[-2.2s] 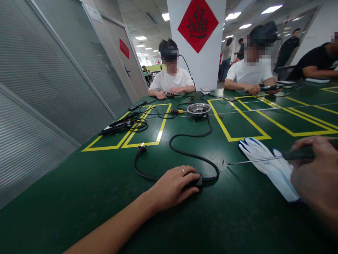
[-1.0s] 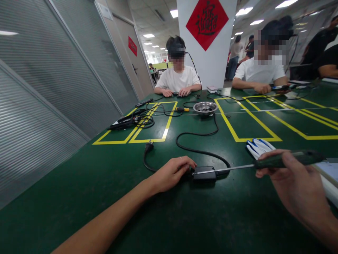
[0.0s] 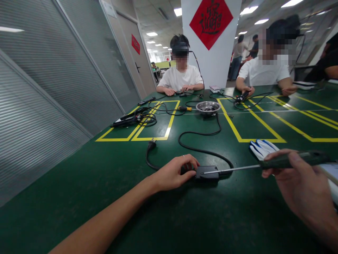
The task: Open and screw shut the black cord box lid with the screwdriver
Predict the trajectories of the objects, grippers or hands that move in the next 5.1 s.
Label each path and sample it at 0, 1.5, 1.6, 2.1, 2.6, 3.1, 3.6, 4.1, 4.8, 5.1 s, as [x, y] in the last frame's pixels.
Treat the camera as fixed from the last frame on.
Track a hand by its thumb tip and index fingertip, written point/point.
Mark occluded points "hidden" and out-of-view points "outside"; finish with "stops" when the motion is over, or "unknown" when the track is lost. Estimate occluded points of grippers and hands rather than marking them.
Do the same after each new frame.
green-handled screwdriver: [265, 165] [258, 166] [257, 166] [257, 166] [258, 168] [251, 142] [259, 151] [249, 166] [256, 169] [256, 169]
black cord box lid: [204, 171] [203, 171] [203, 171] [203, 171] [204, 171] [204, 172] [203, 172] [180, 153] [191, 156] [217, 183]
black cord box base: [204, 179] [204, 179] [204, 178] [204, 178] [205, 178] [205, 180] [207, 180] [182, 160] [193, 163] [180, 163]
black power cord with circuit board: [220, 174] [219, 174] [219, 173] [219, 173] [220, 174] [220, 174] [219, 174] [190, 154] [201, 152] [179, 158]
left hand: [195, 173]/[199, 169] [196, 177]/[197, 177] [195, 177]/[197, 176] [194, 184]/[200, 174] [196, 184]/[200, 171] [200, 186]/[203, 162] [206, 186]/[209, 167] [180, 163]/[184, 150] [195, 166]/[194, 151] [214, 198]/[215, 188]
right hand: [289, 156]/[275, 156] [284, 166]/[299, 139] [287, 168]/[303, 137] [281, 170]/[309, 142] [285, 171]/[303, 146] [270, 151]/[264, 149] [250, 168]/[250, 148] [250, 174]/[248, 163] [247, 177]/[244, 157] [222, 194]/[216, 174]

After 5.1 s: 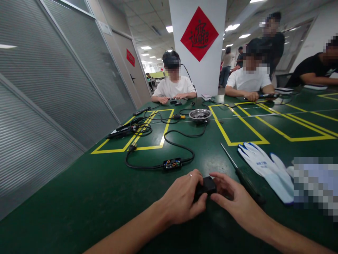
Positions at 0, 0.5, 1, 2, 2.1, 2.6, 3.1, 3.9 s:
black cord box lid: [206, 185] [225, 155] [215, 146] [218, 155] stops
black cord box base: [173, 169] [175, 167] [176, 164] [184, 170] [192, 174] [202, 179] [198, 185] [196, 185]
black power cord with circuit board: [172, 164] [173, 163] [173, 160] [172, 155] [173, 155] [179, 161] [196, 179] [195, 179]
left hand: [204, 199]/[205, 190] [179, 165]/[174, 159] [179, 161]/[175, 158] [176, 154]/[171, 153] [176, 155]/[172, 154] [184, 164]/[178, 160] [200, 198]/[198, 171] [189, 190]/[199, 173]
right hand: [210, 194]/[206, 177] [229, 145]/[221, 147] [211, 149]/[213, 144] [190, 175]/[187, 173] [198, 179]/[196, 179] [205, 189]/[207, 178] [212, 180]/[205, 174] [212, 179]/[206, 176]

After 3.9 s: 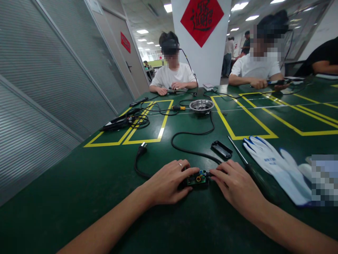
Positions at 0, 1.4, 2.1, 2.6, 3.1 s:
black cord box lid: [222, 150] [224, 153] [216, 156] [183, 170] [193, 174]
black cord box base: [198, 185] [193, 181] [188, 180] [194, 183] [195, 181]
black power cord with circuit board: [196, 178] [191, 175] [186, 174] [194, 176] [203, 176]
left hand: [189, 189]/[201, 171] [190, 186]/[200, 174] [194, 175]/[195, 159] [188, 181]/[194, 151] [201, 189]/[202, 167]
right hand: [215, 178]/[208, 173] [226, 163]/[226, 159] [222, 170]/[224, 159] [219, 177]/[215, 168] [223, 175]/[218, 171]

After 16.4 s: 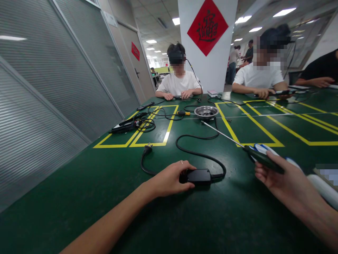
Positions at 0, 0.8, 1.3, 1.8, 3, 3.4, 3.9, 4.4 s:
black cord box lid: [196, 175] [181, 162] [184, 161] [215, 193] [218, 157] [228, 162] stops
black cord box base: [198, 183] [183, 170] [186, 168] [180, 171] [185, 170] [185, 169] [203, 195] [202, 197]
black power cord with circuit board: [212, 177] [190, 164] [193, 163] [181, 166] [179, 161] [181, 157] [185, 160] [202, 189]
left hand: [193, 188]/[197, 171] [185, 170]/[185, 159] [187, 169]/[187, 156] [214, 207]/[216, 188] [186, 162]/[182, 158] [183, 157]/[180, 154] [189, 163]/[186, 159] [204, 210]/[205, 180]

